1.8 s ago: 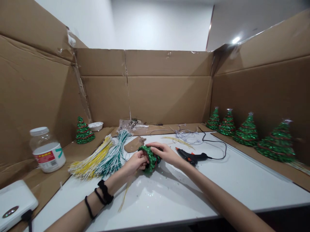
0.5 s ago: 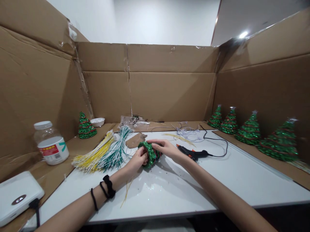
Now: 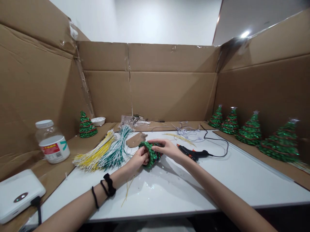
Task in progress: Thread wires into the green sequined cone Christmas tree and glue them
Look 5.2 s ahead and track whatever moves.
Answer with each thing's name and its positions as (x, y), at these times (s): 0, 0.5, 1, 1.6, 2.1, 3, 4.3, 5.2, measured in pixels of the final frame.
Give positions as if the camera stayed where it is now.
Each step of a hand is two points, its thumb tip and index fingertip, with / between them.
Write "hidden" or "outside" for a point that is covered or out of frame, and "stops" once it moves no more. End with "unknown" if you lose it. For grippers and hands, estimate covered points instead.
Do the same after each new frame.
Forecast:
left hand: (154, 152)/(152, 150) (154, 152)/(151, 150) (152, 151)/(154, 148) (152, 151)/(155, 149) (152, 152)/(154, 149) (153, 153)/(154, 150) (149, 154)/(154, 152) (149, 156)/(152, 153)
right hand: (151, 148)/(147, 143) (152, 148)/(147, 144) (151, 149)/(148, 142) (150, 150)/(145, 139) (149, 149)/(145, 140) (149, 149)/(145, 140) (191, 166)/(185, 160) (194, 149)/(194, 152)

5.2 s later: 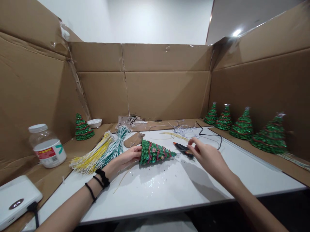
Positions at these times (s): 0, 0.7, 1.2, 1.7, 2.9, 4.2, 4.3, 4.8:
green sequined cone Christmas tree: (154, 153) (154, 153) (153, 153) (153, 153) (151, 153) (150, 152) (150, 152) (146, 151)
wooden-handled awl: hidden (174, 132) (175, 142) (173, 145) (170, 147) (163, 139) (162, 140) (161, 145)
left hand: (146, 156)/(149, 152) (146, 144)/(151, 146) (150, 152)/(153, 148) (151, 151)/(152, 151) (150, 152)/(152, 153) (148, 150)/(150, 154) stops
right hand: (189, 147)/(189, 149) (165, 128)/(168, 133) (162, 136)/(166, 151) (160, 139)/(164, 154) (156, 140)/(161, 156) (150, 136)/(157, 151) (149, 137)/(156, 152) (149, 140)/(155, 155)

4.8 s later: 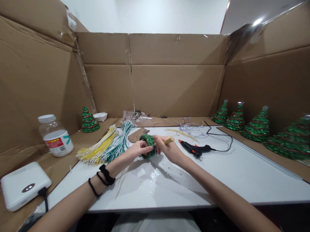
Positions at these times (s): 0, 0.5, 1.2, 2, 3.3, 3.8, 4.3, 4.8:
wooden-handled awl: (167, 142) (165, 144) (170, 139) (171, 134) stops
left hand: (155, 147)/(153, 151) (156, 146)/(150, 150) (151, 140)/(151, 142) (151, 141)/(153, 143) (149, 135)/(153, 141) (146, 133)/(147, 143) (147, 135)/(151, 142) (148, 135)/(152, 143)
right hand: (155, 136)/(161, 152) (152, 138)/(158, 152) (156, 132)/(162, 146) (160, 131)/(159, 142) (162, 128)/(162, 137) (165, 126)/(163, 141) (160, 130)/(158, 144) (160, 130)/(159, 143)

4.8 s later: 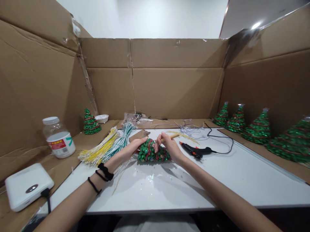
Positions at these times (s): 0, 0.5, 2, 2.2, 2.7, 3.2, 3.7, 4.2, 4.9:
wooden-handled awl: (172, 137) (169, 140) (172, 140) (190, 134) (170, 143) (167, 147) (165, 141) (160, 138) (159, 138)
left hand: (149, 137)/(153, 145) (144, 134)/(151, 142) (142, 133)/(142, 140) (128, 123)/(128, 130) (140, 132)/(141, 139) (147, 142)/(147, 145) (148, 142)/(149, 146) (147, 141)/(149, 148) (147, 142)/(147, 148)
right hand: (161, 132)/(160, 144) (160, 135)/(159, 144) (163, 135)/(162, 141) (174, 129)/(173, 135) (157, 135)/(158, 152) (155, 139)/(158, 153) (153, 134)/(158, 149) (148, 132)/(154, 148) (148, 131)/(153, 148)

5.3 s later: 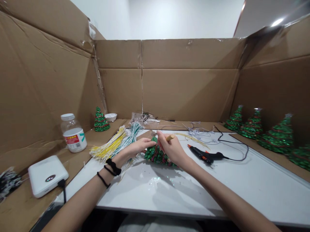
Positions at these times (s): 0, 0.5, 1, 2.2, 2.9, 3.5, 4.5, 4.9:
green sequined cone Christmas tree: (158, 153) (155, 152) (155, 151) (159, 149) (164, 149) (162, 151) (169, 151) (176, 152)
wooden-handled awl: (169, 139) (169, 146) (169, 148) (185, 153) (180, 142) (177, 134) (179, 145) (179, 148)
thin pale yellow wire: hidden hidden hidden hidden hidden hidden (192, 136) (169, 123)
left hand: (157, 142)/(158, 147) (158, 141)/(157, 147) (158, 141)/(157, 146) (157, 139)/(157, 144) (155, 140)/(159, 142) (152, 137)/(157, 138) (152, 134)/(151, 138) (163, 131)/(161, 123)
right hand: (158, 132)/(163, 148) (158, 138)/(161, 152) (158, 141)/(163, 153) (169, 138)/(174, 153) (170, 134)/(172, 144) (171, 135)/(170, 134) (180, 140)/(176, 139) (178, 125)/(174, 126)

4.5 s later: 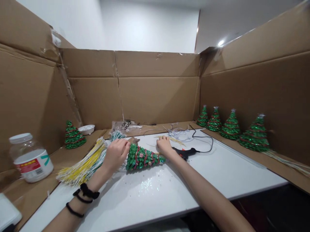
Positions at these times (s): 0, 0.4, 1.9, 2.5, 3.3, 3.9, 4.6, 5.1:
thin pale yellow wire: (170, 139) (146, 130) (142, 167) (139, 167) (140, 172) (142, 174) (144, 141) (151, 132)
left hand: (130, 144)/(130, 148) (139, 140)/(138, 131) (147, 145)/(149, 147) (145, 144)/(145, 147) (147, 145)/(144, 152) (147, 146)/(145, 153) (143, 143)/(143, 149) (136, 143)/(134, 147)
right hand: (160, 144)/(157, 144) (155, 131)/(152, 132) (146, 137)/(143, 140) (149, 132)/(143, 138) (142, 140)/(146, 144) (144, 145)/(146, 151) (149, 133)/(148, 136) (166, 122)/(166, 125)

